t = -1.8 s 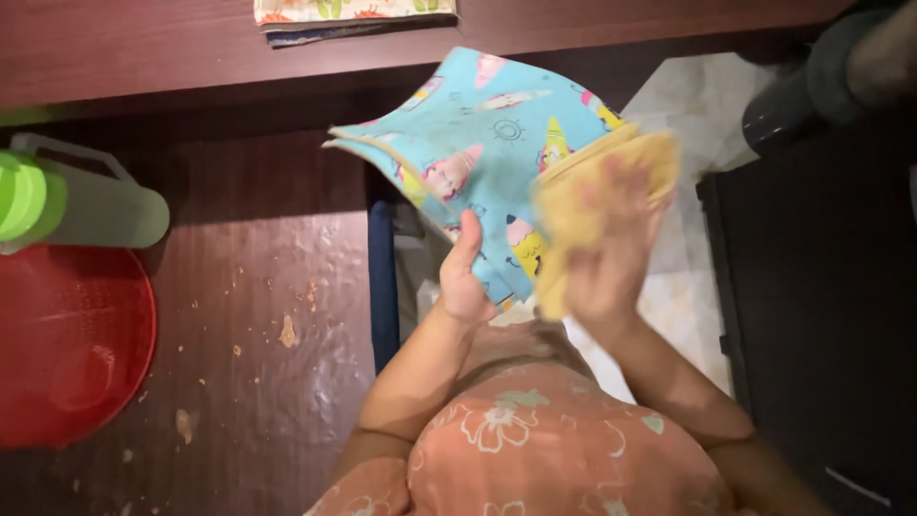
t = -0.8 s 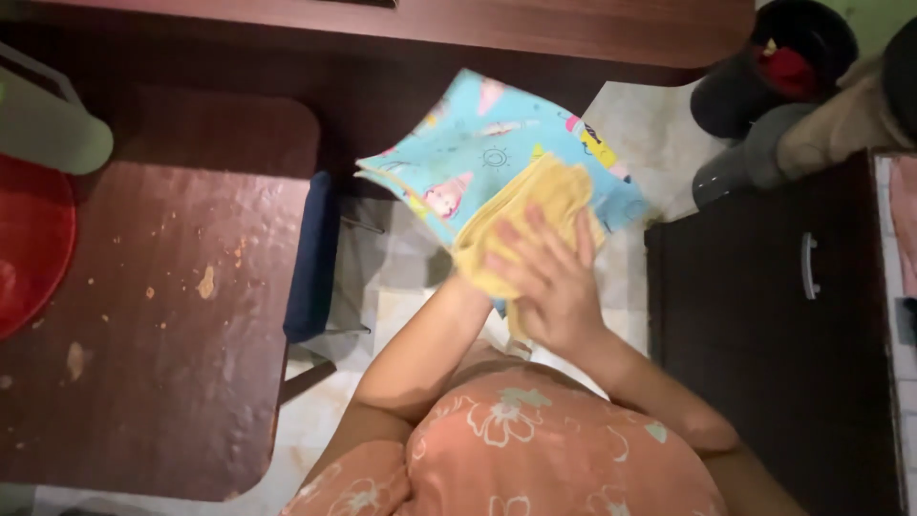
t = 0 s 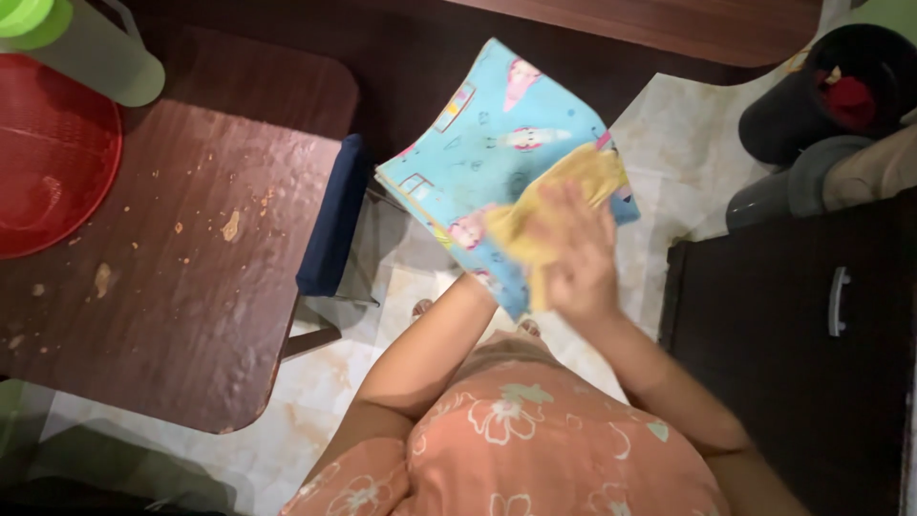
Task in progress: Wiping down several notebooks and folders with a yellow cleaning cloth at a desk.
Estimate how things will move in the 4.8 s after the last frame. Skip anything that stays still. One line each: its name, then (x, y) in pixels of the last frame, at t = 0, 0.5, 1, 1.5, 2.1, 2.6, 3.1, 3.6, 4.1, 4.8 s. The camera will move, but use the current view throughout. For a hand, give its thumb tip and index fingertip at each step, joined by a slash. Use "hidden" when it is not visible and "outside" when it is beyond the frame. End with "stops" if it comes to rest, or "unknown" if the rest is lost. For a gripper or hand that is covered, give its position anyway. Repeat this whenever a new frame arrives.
light blue pencil-print folder: (502, 165) (485, 171) (484, 175) (537, 154) (533, 152) (553, 159) (526, 169) (566, 156) (586, 154) (534, 181)
yellow cleaning cloth: (556, 212) (585, 224) (542, 211) (513, 244) (506, 249) (505, 252) (580, 229) (523, 242) (548, 243) (639, 194)
left hand: (512, 169)/(553, 150) (509, 174)/(561, 154) (499, 187)/(562, 165) (498, 203)/(533, 193) (497, 213)/(526, 197) (515, 212)/(551, 194) (458, 231)/(507, 240) (492, 206)/(541, 197) (547, 268)/(555, 208) (463, 211)/(533, 204)
right hand: (553, 264)/(522, 234) (642, 171)/(623, 146) (522, 264)/(538, 198) (504, 287)/(489, 246) (501, 287)/(490, 248) (500, 287)/(474, 259) (561, 266)/(563, 215) (526, 275)/(513, 232) (549, 274)/(529, 238) (633, 222)/(643, 191)

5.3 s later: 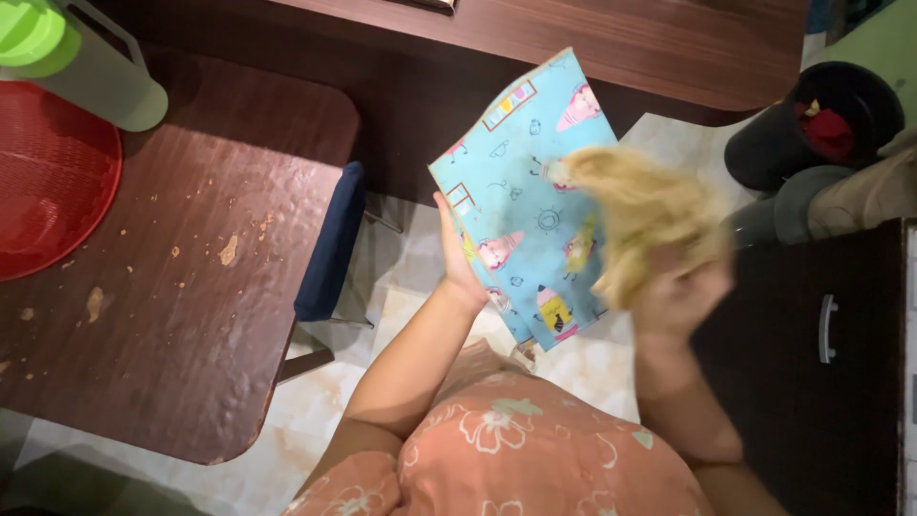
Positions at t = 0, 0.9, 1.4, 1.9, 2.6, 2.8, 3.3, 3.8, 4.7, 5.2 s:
light blue pencil-print folder: (533, 205) (545, 160) (628, 221) (547, 277) (609, 215) (522, 266) (513, 267) (513, 272) (530, 211) (551, 220)
yellow cleaning cloth: (645, 215) (516, 237) (538, 202) (554, 199) (511, 230) (576, 183) (575, 205) (593, 223) (611, 218) (545, 241)
left hand: (435, 192)/(508, 179) (474, 211)/(525, 189) (505, 233)/(542, 203) (531, 266)/(553, 264) (515, 272)/(531, 249) (498, 272)/(531, 240) (478, 247)/(527, 225) (467, 231)/(512, 209) (511, 229)/(536, 211) (518, 237)/(519, 172)
right hand: (664, 230)/(684, 206) (515, 287)/(480, 257) (524, 249)/(512, 200) (562, 215)/(582, 179) (522, 270)/(492, 238) (559, 229)/(549, 190) (574, 225)/(594, 165) (601, 218)/(567, 185) (659, 226)/(620, 185) (555, 271)/(521, 239)

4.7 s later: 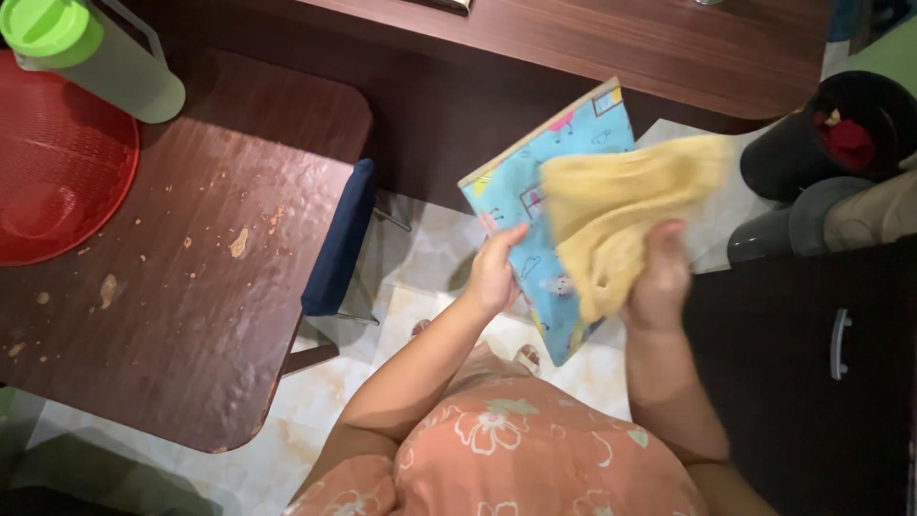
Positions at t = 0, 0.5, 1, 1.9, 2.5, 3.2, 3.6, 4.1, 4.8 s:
light blue pencil-print folder: (537, 208) (558, 216) (539, 281) (529, 260) (568, 210) (534, 232) (532, 200) (550, 189) (529, 186)
yellow cleaning cloth: (619, 215) (551, 237) (557, 201) (594, 164) (505, 228) (525, 206) (511, 234) (527, 233) (491, 258)
left hand: (518, 225)/(543, 209) (525, 232)/(526, 168) (520, 277)/(548, 242) (495, 266)/(530, 191) (403, 201)/(508, 168) (468, 235)/(524, 201) (461, 225)/(521, 197) (494, 193)/(549, 172) (453, 204)/(531, 189)
right hand: (667, 223)/(629, 182) (561, 267)/(528, 235) (538, 230)/(546, 178) (577, 202)/(577, 158) (515, 251)/(480, 232) (544, 232)/(530, 196) (537, 249)/(511, 232) (501, 274)/(526, 249) (507, 269)/(477, 257)

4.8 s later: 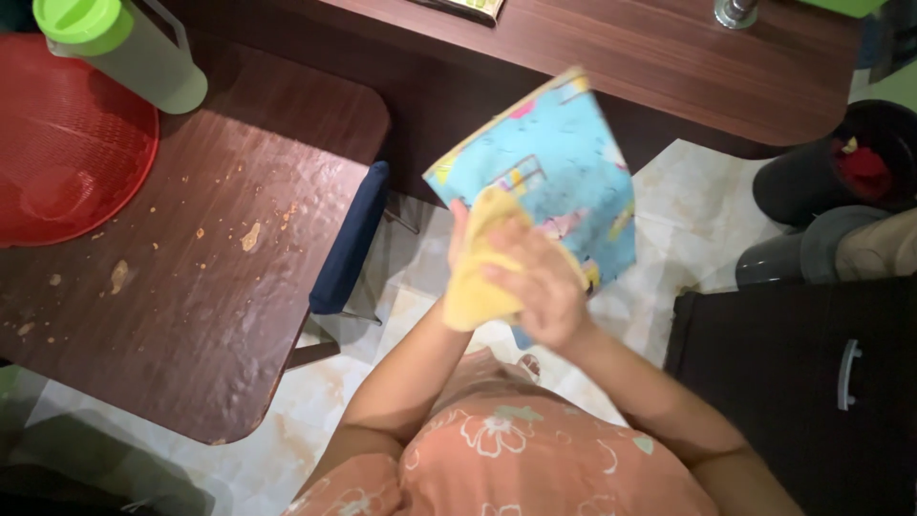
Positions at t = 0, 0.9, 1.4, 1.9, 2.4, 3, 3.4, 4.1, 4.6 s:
light blue pencil-print folder: (545, 186) (512, 192) (509, 197) (504, 205) (573, 236) (509, 213) (491, 210) (474, 212) (492, 227)
yellow cleaning cloth: (502, 258) (517, 206) (535, 173) (567, 166) (480, 230) (509, 227) (526, 225) (543, 191) (565, 170)
left hand: (465, 200)/(546, 189) (485, 191)/(523, 164) (509, 196)/(536, 171) (486, 204)/(517, 184) (499, 222)/(517, 199) (475, 215)/(508, 194) (477, 191)/(512, 171) (484, 210)/(518, 192) (488, 218)/(523, 200)
right hand: (517, 270)/(488, 257) (532, 245)/(509, 201) (532, 238)/(504, 201) (590, 199)/(566, 155) (496, 249)/(452, 234) (523, 257)/(475, 227) (538, 265)/(522, 216) (570, 237)/(537, 193) (572, 223)/(554, 166)

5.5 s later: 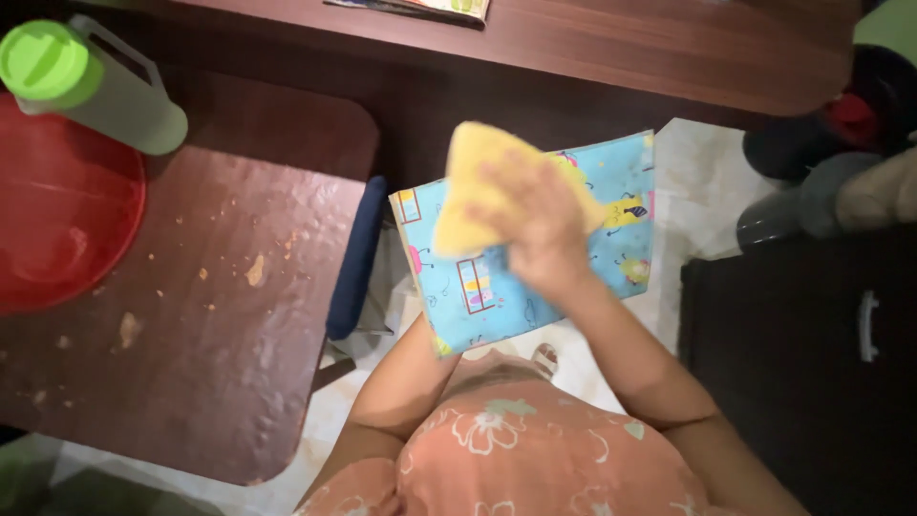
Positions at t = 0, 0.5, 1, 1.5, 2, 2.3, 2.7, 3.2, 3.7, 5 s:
light blue pencil-print folder: (523, 241) (515, 254) (576, 188) (530, 144) (424, 70) (441, 40) (497, 45) outside outside outside
yellow cleaning cloth: (504, 186) (590, 176) (794, 121) (705, 13) (641, 45) (641, 45) (653, 56) (783, 100) (834, 124) (813, 127)
left hand: (488, 220)/(528, 199) (472, 209)/(519, 195) (490, 162)/(542, 148) (445, 155)/(500, 126) (286, 30)/outside outside (373, 7)/outside outside outside outside
right hand: (512, 236)/(465, 216) (621, 186)/(608, 152) (844, 114)/(856, 57) (774, 12)/outside (555, 40)/outside (565, 4)/outside (643, 11)/outside (824, 97)/(839, 92) (897, 104)/(898, 106) (867, 126)/(864, 132)

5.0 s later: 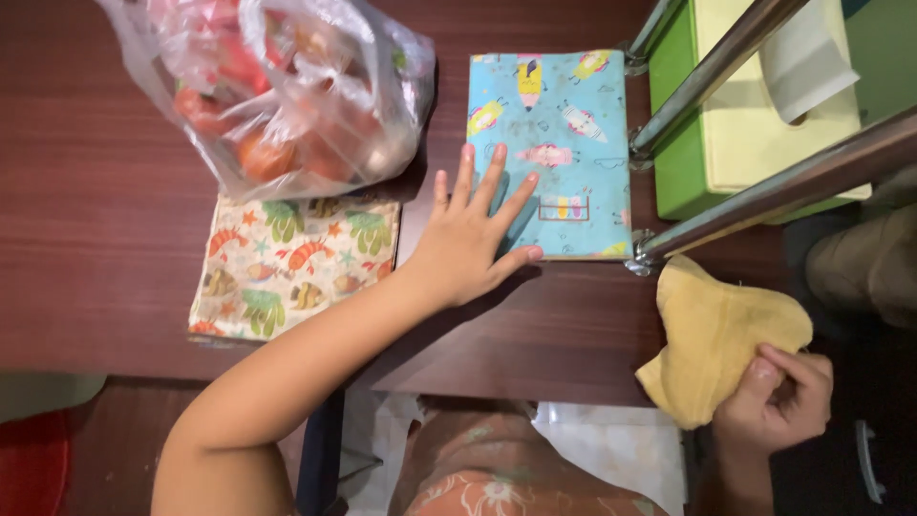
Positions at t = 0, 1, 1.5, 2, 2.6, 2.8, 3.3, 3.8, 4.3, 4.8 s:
yellow cleaning cloth: (716, 337) (602, 374) (602, 374) (636, 298) (619, 310) (627, 311) stops
cream sea-creature print notebook: (294, 261) (348, 292) (422, 288) (527, 197) (564, 121) (558, 145) (560, 136) stops
dark blue cartoon-print notebook: hidden hidden (301, 280) (301, 280) (301, 280) (301, 280) (301, 280) (301, 280) (343, 268) (369, 299)
left hand: (537, 255)/(532, 176) (268, 352)/(214, 309) (239, 416)/(256, 344) (453, 216)/(447, 160) (531, 100)/(531, 53) (517, 120)/(507, 77) (517, 117)/(485, 51) (423, 260)/(409, 204) (265, 321)/(207, 285) (269, 355)/(209, 265)
right hand: (764, 355)/(763, 355) (392, 363)/(388, 316) (489, 379)/(500, 358) (579, 366)/(588, 357) (620, 333)/(632, 301) (621, 333)/(634, 299) (624, 333)/(636, 300) (629, 334)/(646, 309) (415, 364)/(408, 309) (416, 368)/(409, 323)

